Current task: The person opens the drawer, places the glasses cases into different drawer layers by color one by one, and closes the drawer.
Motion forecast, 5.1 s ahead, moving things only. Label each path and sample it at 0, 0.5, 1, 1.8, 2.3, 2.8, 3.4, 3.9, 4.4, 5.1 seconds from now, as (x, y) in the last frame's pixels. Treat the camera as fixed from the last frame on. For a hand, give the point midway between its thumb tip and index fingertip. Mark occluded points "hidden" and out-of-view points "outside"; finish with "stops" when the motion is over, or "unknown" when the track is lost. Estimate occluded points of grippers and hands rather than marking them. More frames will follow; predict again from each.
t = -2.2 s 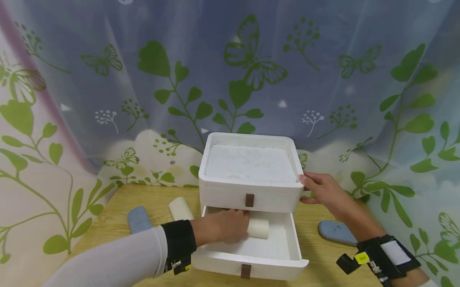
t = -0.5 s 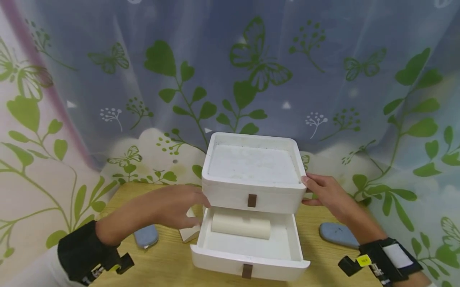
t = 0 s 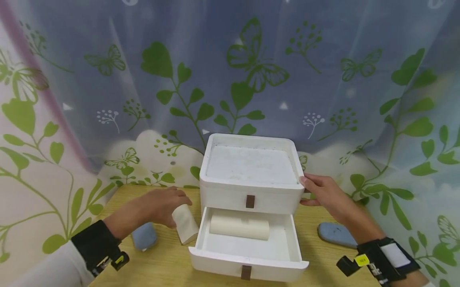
cream glasses case: (184, 222) (184, 222) (185, 223) (182, 225) (179, 224) (179, 214) (169, 207) (163, 211) (182, 217) (232, 226)
left hand: (186, 213) (186, 211) (186, 215) (181, 218) (178, 217) (177, 210) (170, 205) (165, 207) (183, 216) (220, 224)

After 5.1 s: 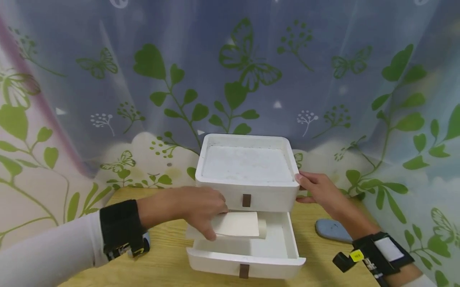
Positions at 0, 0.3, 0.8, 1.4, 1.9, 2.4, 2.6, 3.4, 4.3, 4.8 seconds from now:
cream glasses case: (226, 225) (242, 229) (247, 239) (244, 246) (240, 246) (238, 247) (238, 247) stops
left hand: (217, 224) (227, 227) (234, 233) (232, 238) (232, 239) (233, 239) (233, 240) (242, 230) (231, 277) (237, 273)

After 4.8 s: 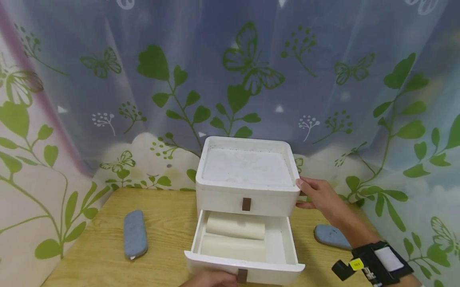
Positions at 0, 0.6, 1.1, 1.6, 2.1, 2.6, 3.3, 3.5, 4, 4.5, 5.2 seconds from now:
cream glasses case: (235, 228) (235, 228) (235, 228) (235, 228) (235, 226) (235, 223) (236, 217) hidden hidden hidden hidden
cream glasses case: (234, 248) (234, 248) (234, 248) (234, 248) (232, 244) (232, 243) (235, 228) (235, 226) (235, 220) hidden hidden
white drawer with brown tab: (244, 256) (244, 256) (244, 256) (244, 256) (243, 253) (243, 250) (245, 238) (246, 236) (246, 230) (245, 228) (245, 225)
left hand: (235, 278) (241, 281) (240, 278) (241, 277) (237, 273) (244, 270) (249, 252) (249, 249) (248, 241) (248, 235) (248, 229)

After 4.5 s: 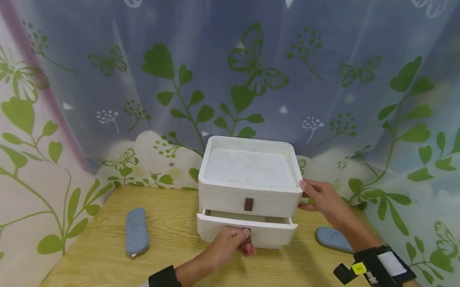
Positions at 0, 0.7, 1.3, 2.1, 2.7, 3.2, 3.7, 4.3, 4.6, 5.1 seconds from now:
white drawer with brown tab: hidden (248, 241) (248, 241) (248, 241) (248, 241) (243, 241) (243, 243) (245, 244) (244, 246) (243, 250)
left hand: (250, 235) (249, 229) (250, 225) (241, 228) (242, 240) (245, 236) (244, 241) (243, 244) (243, 249) (242, 258)

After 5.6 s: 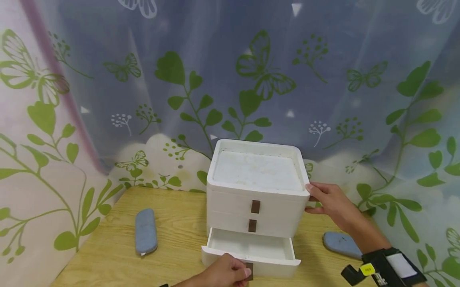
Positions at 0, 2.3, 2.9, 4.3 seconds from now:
white drawer with brown tab: (250, 256) hidden (250, 266) (250, 266)

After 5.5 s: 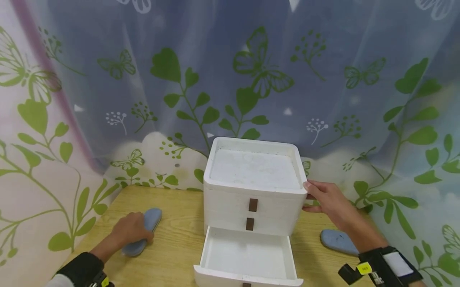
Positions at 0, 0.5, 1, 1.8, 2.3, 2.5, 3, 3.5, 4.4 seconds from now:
blue glasses case: (143, 232) (144, 233) (154, 230) (172, 242) (187, 249) (198, 248) (222, 242) (235, 244) (245, 252)
left hand: (151, 230) (153, 228) (163, 227) (181, 234) (196, 238) (206, 238) (223, 239) (231, 240) (242, 248)

